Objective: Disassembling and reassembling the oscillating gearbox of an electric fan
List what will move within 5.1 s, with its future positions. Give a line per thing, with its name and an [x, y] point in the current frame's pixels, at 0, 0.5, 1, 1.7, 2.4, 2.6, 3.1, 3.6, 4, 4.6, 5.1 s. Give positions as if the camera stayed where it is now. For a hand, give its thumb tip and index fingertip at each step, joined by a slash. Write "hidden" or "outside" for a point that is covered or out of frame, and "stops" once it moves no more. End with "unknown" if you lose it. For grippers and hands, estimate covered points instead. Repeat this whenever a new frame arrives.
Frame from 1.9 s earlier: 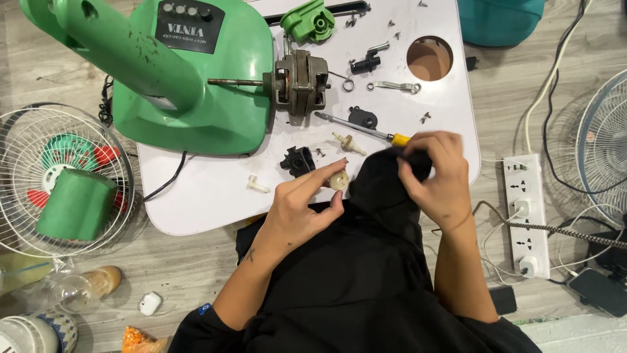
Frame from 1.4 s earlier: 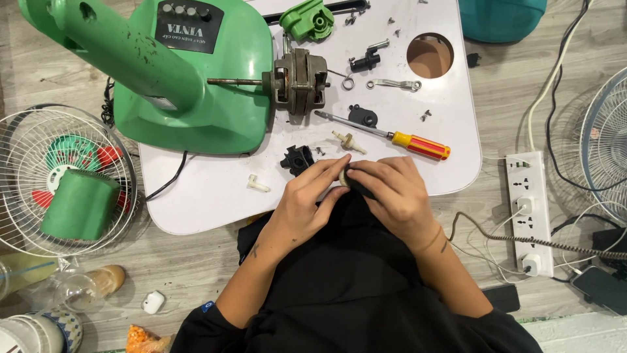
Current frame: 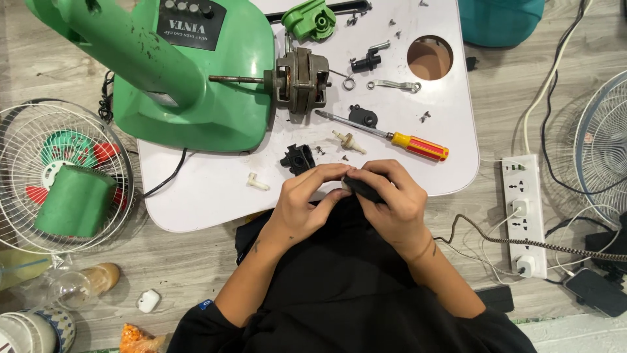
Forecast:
round cream plastic gear: [345, 184] [339, 181] [333, 178] [340, 185] [322, 175] [314, 165] [345, 170] [323, 166] [321, 174] [296, 155] [303, 158]
black gearbox housing: [298, 159] [298, 159] [298, 159] [298, 159] [298, 159] [298, 159] [298, 165] [312, 172] [319, 176] [299, 161] [304, 165]
left hand: [347, 188]/[349, 171] [348, 187]/[351, 169] [336, 190]/[331, 167] [346, 194]/[343, 173] [326, 185]/[320, 160] [317, 176]/[299, 141] [324, 194]/[304, 142] [318, 195]/[313, 147] [330, 200]/[318, 150] [312, 183]/[286, 135] [317, 188]/[293, 139]
right hand: [354, 173]/[349, 172] [355, 174]/[349, 173] [360, 182]/[353, 182] [354, 187]/[346, 187] [382, 173]/[375, 158] [383, 177]/[390, 142] [343, 179]/[343, 160] [326, 173]/[325, 162] [327, 174]/[328, 175] [354, 154]/[355, 135] [350, 149]/[346, 129]

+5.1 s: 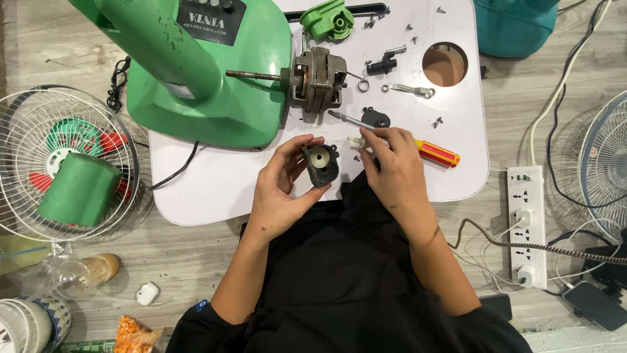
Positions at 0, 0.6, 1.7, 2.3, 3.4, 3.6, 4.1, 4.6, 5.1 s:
round cream plastic gear: [319, 157] [325, 165] [333, 167] [328, 165] [324, 165] [249, 148] [241, 149] [283, 156] [296, 159]
black gearbox housing: [321, 164] [323, 170] [330, 173] [328, 173] [325, 173] [251, 156] [240, 156] [282, 162] [293, 165]
cream shaft with gear: [360, 143] [335, 175] [337, 177] [334, 178] [334, 177] [256, 160] [243, 163] [284, 169] [297, 173]
left hand: [332, 188]/[312, 137] [332, 189]/[319, 141] [342, 195]/[326, 141] [341, 189]/[317, 148] [339, 192]/[311, 146] [275, 179]/[229, 131] [255, 174]/[217, 130] [294, 185]/[267, 133] [303, 188]/[282, 136]
right hand: [364, 150]/[361, 130] [352, 183]/[337, 172] [347, 180]/[345, 182] [344, 186]/[341, 185] [349, 195]/[369, 157] [339, 164]/[343, 153] [353, 149]/[346, 137] [359, 150]/[353, 143] [359, 158]/[356, 152]

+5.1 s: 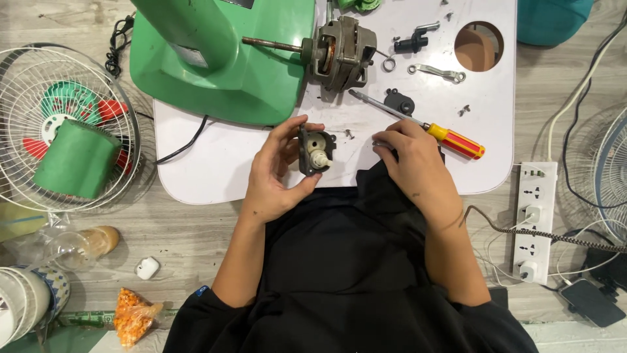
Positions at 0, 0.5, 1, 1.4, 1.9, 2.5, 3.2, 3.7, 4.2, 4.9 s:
round cream plastic gear: [315, 143] [315, 145] [334, 173] [338, 185] [344, 185] [350, 185] [359, 186] [365, 187] [362, 187] hidden
black gearbox housing: [315, 150] [315, 152] [329, 178] [330, 187] [331, 186] [344, 188] [352, 182] stops
cream shaft with gear: [319, 159] [320, 160] [329, 189] [327, 197] [332, 197] [340, 193] [351, 188] [349, 181] [347, 183] [357, 187]
left hand: [321, 175]/[303, 117] [321, 177]/[303, 119] [326, 204]/[335, 142] [317, 210]/[350, 158] [318, 208]/[353, 158] [329, 204]/[361, 158] [344, 198]/[363, 158] [335, 184]/[363, 163] [338, 197]/[363, 169] [348, 201]/[364, 167]
right hand: [378, 145]/[375, 139] [347, 139]/[352, 129] [361, 166]/[359, 155] [350, 188]/[347, 193] [348, 192]/[347, 195] [376, 190]/[375, 186] [379, 188]/[382, 182] [406, 184]/[395, 187] [392, 185]/[386, 180] [379, 187]/[374, 180]

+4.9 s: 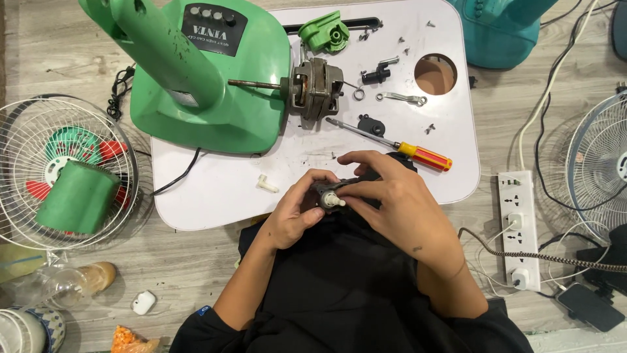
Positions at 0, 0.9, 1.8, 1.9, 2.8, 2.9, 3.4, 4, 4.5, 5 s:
black gearbox housing: [330, 195] [328, 192] [332, 183] [330, 181] [329, 187] [331, 187] [341, 187] [354, 195] [349, 192] [346, 190]
cream shaft with gear: [331, 200] [325, 195] [342, 186] [343, 183] [338, 192] [341, 191] hidden hidden hidden hidden
left hand: [323, 213]/[337, 183] [317, 208]/[333, 179] [331, 199]/[330, 173] [334, 198]/[332, 171] [338, 202]/[326, 161] [341, 202]/[329, 162] [347, 196]/[342, 157] [342, 194]/[360, 169] [338, 191]/[355, 167] [351, 194]/[348, 168]
right hand: [348, 198]/[343, 192] [349, 200]/[343, 195] [351, 198]/[347, 169] [346, 195]/[344, 171] [344, 195]/[341, 189] [345, 196]/[344, 187] [357, 185]/[351, 182] [356, 187]/[358, 181] [355, 183]/[351, 177] [353, 182]/[354, 180]

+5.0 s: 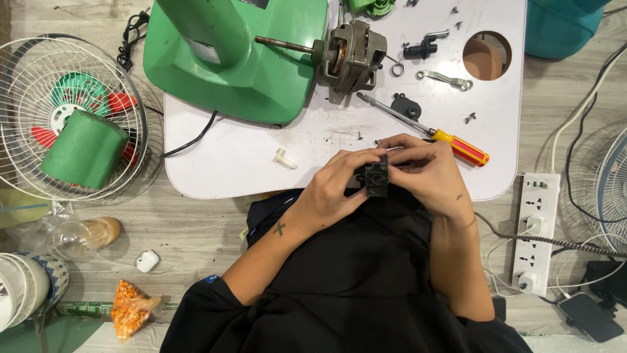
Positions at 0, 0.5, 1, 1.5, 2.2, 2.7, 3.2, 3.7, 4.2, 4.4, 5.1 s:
round cream plastic gear: hidden hidden hidden hidden [355, 164] [346, 161] [342, 154] [342, 162] [348, 163] [360, 166] hidden
black gearbox housing: [375, 176] [376, 179] [370, 172] [368, 166] [353, 165] [347, 163] [340, 159] [344, 162] [349, 164] [358, 168] [373, 175]
cream shaft with gear: hidden hidden hidden hidden [374, 170] [384, 167] [407, 154] [420, 151] stops
left hand: [378, 181]/[383, 153] [382, 183]/[384, 157] [367, 179]/[379, 143] [362, 185]/[375, 133] [351, 183]/[359, 142] [349, 185]/[351, 140] [340, 182]/[333, 139] [343, 183]/[345, 143] [348, 183]/[349, 142] [359, 188]/[362, 144] [361, 186]/[380, 145]
right hand: [381, 168]/[382, 166] [378, 171]/[378, 166] [373, 165]/[371, 158] [369, 163]/[361, 152] [377, 172]/[365, 158] [374, 181]/[373, 160] [404, 163]/[403, 147] [363, 170]/[360, 167] [378, 167]/[380, 160] [379, 162]/[380, 152] [377, 175]/[370, 170]

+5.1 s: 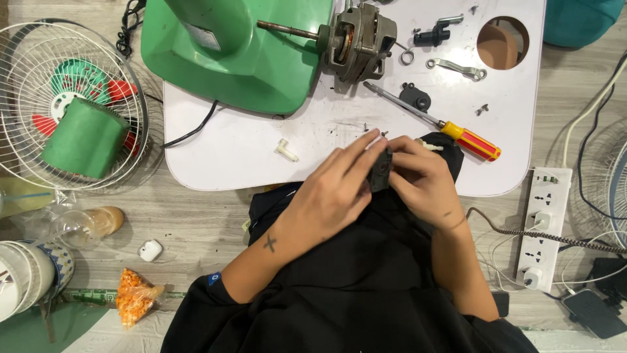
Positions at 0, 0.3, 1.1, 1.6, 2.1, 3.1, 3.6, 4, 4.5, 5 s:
round cream plastic gear: hidden hidden [391, 147] [384, 156] [375, 180] [415, 169] [418, 167] [407, 161] [382, 161] [364, 155]
black gearbox housing: [379, 171] [384, 173] [338, 139] stops
white plastic crank pin: [286, 150] [286, 150] [286, 148] [325, 170] [373, 186] [462, 195] [442, 187] [424, 180] [381, 168] [356, 163]
left hand: [367, 181]/[388, 139] [372, 189]/[389, 144] [295, 172]/[290, 134] [332, 177]/[328, 162] [363, 190]/[359, 187] [419, 181]/[429, 178] [404, 177]/[414, 166] [394, 182]/[401, 150] [362, 163]/[369, 151] [343, 163]/[351, 146]
right hand: [383, 170]/[376, 164] [385, 167]/[384, 145] [396, 152]/[397, 131] [386, 168]/[395, 139] [374, 191]/[387, 174] [408, 185]/[426, 160] [406, 183]/[424, 153] [399, 176]/[411, 142] [377, 173]/[389, 150] [362, 166]/[368, 144]

